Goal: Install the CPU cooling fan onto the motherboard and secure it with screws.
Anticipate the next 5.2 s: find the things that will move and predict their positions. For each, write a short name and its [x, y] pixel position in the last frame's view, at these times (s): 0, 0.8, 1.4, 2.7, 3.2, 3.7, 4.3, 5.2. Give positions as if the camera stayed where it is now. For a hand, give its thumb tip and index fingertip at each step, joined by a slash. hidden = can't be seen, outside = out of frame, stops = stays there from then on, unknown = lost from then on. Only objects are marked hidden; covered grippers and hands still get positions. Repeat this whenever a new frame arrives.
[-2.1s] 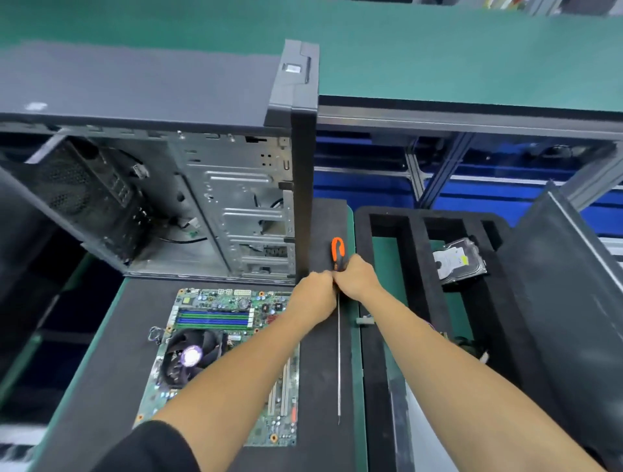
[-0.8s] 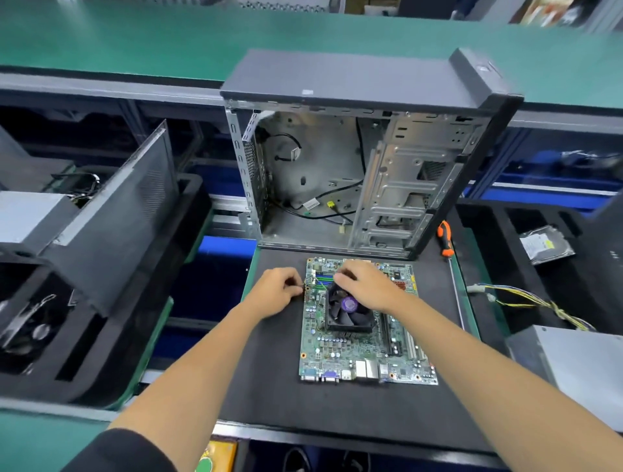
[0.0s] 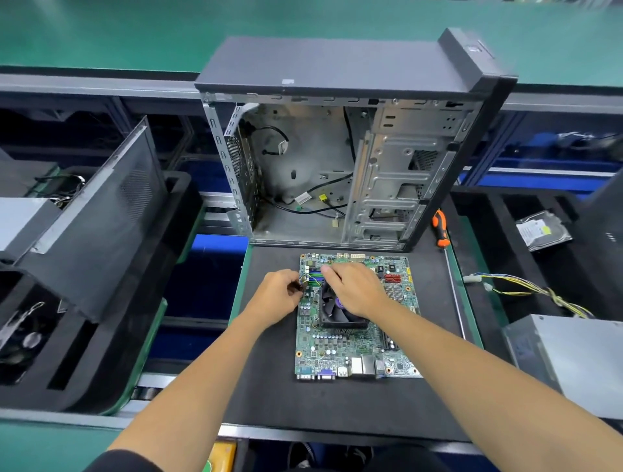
green motherboard with CPU fan: [357, 315] [357, 315] [357, 315] [357, 315] [357, 315] [360, 320] [362, 322] [504, 300]
left hand: [300, 292]/[297, 292] [301, 295]/[304, 289] [299, 296]/[304, 287] [302, 294]/[297, 283] [303, 294]/[294, 284] [314, 279]/[324, 281] [332, 328]/[337, 279] [504, 287]/[506, 244]
right hand: [324, 263]/[341, 286] [323, 264]/[340, 286] [324, 263]/[343, 286] [325, 263]/[340, 286] [325, 263]/[340, 285] [341, 338]/[338, 276] [348, 328]/[337, 280] [520, 297]/[488, 241]

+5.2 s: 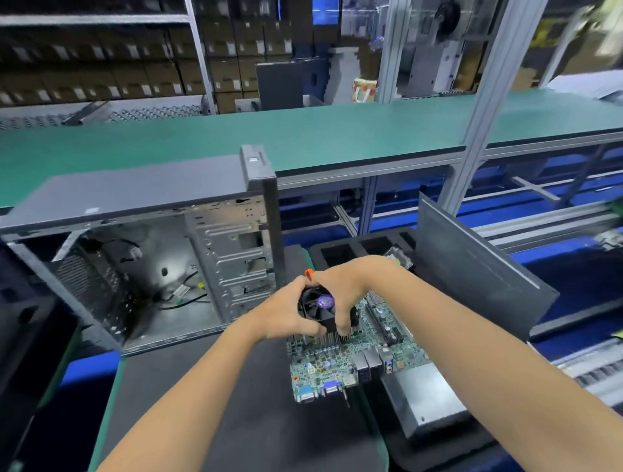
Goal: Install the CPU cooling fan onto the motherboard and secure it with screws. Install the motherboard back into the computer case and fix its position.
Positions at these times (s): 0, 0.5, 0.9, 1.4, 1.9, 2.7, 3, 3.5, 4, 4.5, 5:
green motherboard with CPU fan: [350, 337] [378, 284] [371, 282] [370, 293] [374, 288] stops
open gray computer case: [161, 255] [161, 255] [161, 255] [161, 255] [161, 255] [187, 249] [192, 252] [190, 259] [172, 293] [159, 353] [159, 354]
left hand: [326, 330]/[322, 292] [369, 280]/[366, 246] [364, 275]/[357, 255] [360, 288]/[356, 266] [315, 277]/[317, 271] [146, 338]/[147, 324] [142, 341]/[145, 325] [148, 328]/[143, 325] [135, 335]/[130, 342] [126, 347]/[121, 350] [149, 301]/[139, 319]
right hand: [341, 334]/[319, 291] [378, 284]/[354, 252] [373, 282]/[356, 255] [370, 292]/[352, 267] [311, 267]/[304, 265] [182, 296]/[180, 284] [191, 295]/[206, 297] [204, 286]/[209, 289] [168, 304]/[188, 303] [141, 342]/[169, 343] [158, 342]/[177, 342]

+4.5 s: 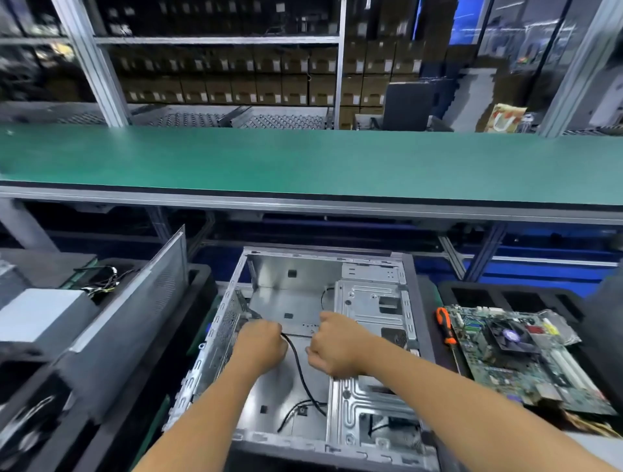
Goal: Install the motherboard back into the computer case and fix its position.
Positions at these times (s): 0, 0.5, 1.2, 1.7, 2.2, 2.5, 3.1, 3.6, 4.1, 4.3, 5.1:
open gray computer case: [311, 355] [316, 361] [307, 363] [311, 356] [343, 368] [368, 365] [373, 366] stops
black cable with orange connector: hidden hidden hidden hidden [390, 367] [390, 367] [395, 401] [394, 376] [392, 372] [390, 369] [394, 360]
left hand: [278, 337]/[271, 337] [306, 302]/[295, 316] [343, 286]/[345, 300] [311, 281]/[322, 292] [317, 305]/[315, 304] [325, 311]/[332, 308] [364, 394]/[365, 403] [352, 408]/[355, 402] [351, 379]/[364, 389] [346, 374]/[363, 383] [358, 375]/[352, 380]
right hand: [305, 341]/[329, 351] [314, 346]/[332, 352] [398, 312]/[422, 285] [366, 286]/[377, 271] [368, 323]/[356, 282] [381, 316]/[360, 277] [386, 377]/[376, 383] [383, 352]/[392, 354] [382, 356]/[386, 358] [382, 353]/[385, 355] [381, 350]/[392, 356]

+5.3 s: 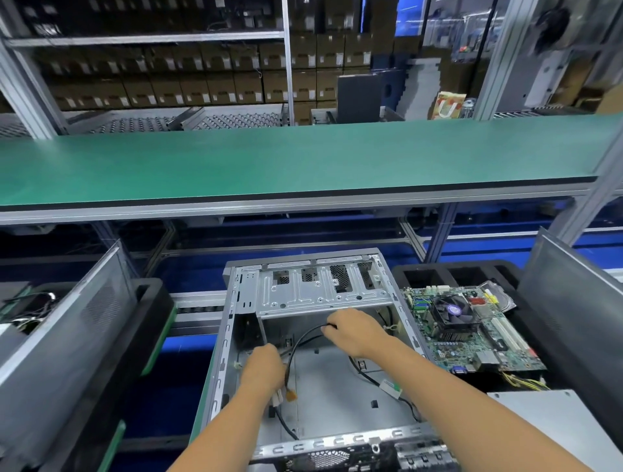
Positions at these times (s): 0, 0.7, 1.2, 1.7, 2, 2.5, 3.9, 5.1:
black cable with orange connector: [303, 337] [311, 314] [322, 297] [329, 298] [322, 297] [305, 357] [321, 340] [330, 340]
long black cable with white tag: [364, 375] [364, 375] [364, 375] [354, 347] [325, 347] [248, 384] [257, 355] [257, 355]
left hand: [267, 362]/[270, 359] [282, 359]/[277, 345] [319, 361]/[309, 324] [364, 397]/[369, 370] [330, 359]/[335, 352] [248, 413]/[247, 405] [292, 339]/[287, 339] [315, 341]/[318, 345]
right hand: [324, 323]/[340, 337] [334, 302]/[350, 321] [344, 292]/[352, 314] [343, 296]/[352, 318] [343, 304]/[353, 323] [337, 331]/[338, 343] [341, 342]/[345, 347] [364, 344]/[359, 343]

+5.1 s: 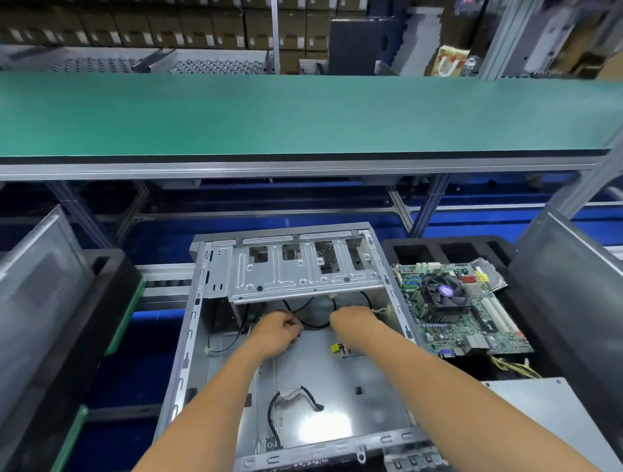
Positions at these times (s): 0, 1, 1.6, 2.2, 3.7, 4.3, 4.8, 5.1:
green motherboard with CPU fan: [459, 308] [459, 308] [459, 308] [459, 308] [478, 302] [486, 287] [343, 341] [313, 379]
black cable with orange connector: [313, 326] [283, 328] [283, 328] hidden hidden hidden hidden hidden
left hand: [297, 325]/[300, 329] [247, 382]/[249, 381] [249, 367]/[258, 353] [361, 311]/[359, 320] [475, 300]/[462, 268] [483, 270]/[466, 228] [311, 255]/[316, 255] [245, 278]/[249, 286]
right hand: [350, 328]/[344, 325] [330, 344]/[332, 351] [317, 339]/[322, 345] [354, 266]/[348, 275] [480, 301]/[462, 268] [469, 277]/[464, 244] [314, 331]/[307, 261] [279, 374]/[291, 311]

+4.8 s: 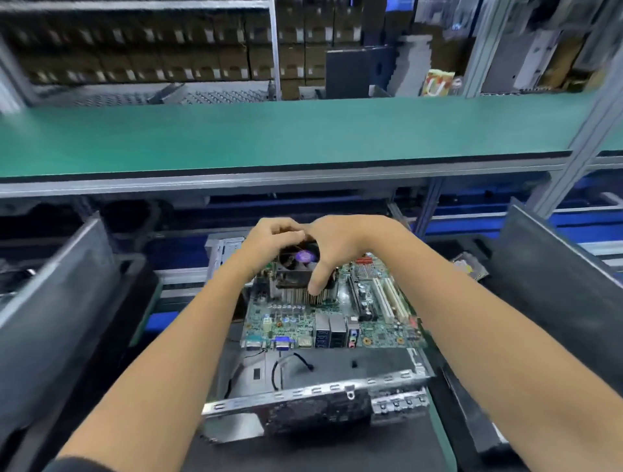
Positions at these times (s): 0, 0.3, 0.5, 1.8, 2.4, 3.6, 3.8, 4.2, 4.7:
green motherboard with CPU fan: [331, 304] [304, 335] [301, 341] [317, 338] [330, 343] [329, 344] [329, 343] stops
left hand: [303, 236]/[307, 236] [251, 258]/[254, 264] [253, 262]/[255, 266] [262, 290]/[269, 291] [263, 369]/[259, 360] [238, 331]/[247, 326] [253, 345]/[259, 341] [261, 342]/[267, 346] [261, 308]/[285, 349]
right hand: [306, 290]/[301, 243] [279, 326]/[289, 282] [277, 331]/[287, 287] [300, 334]/[302, 301] [312, 338]/[307, 295] [312, 342]/[304, 292] [311, 344]/[304, 293] [314, 339]/[307, 287] [315, 337]/[309, 287]

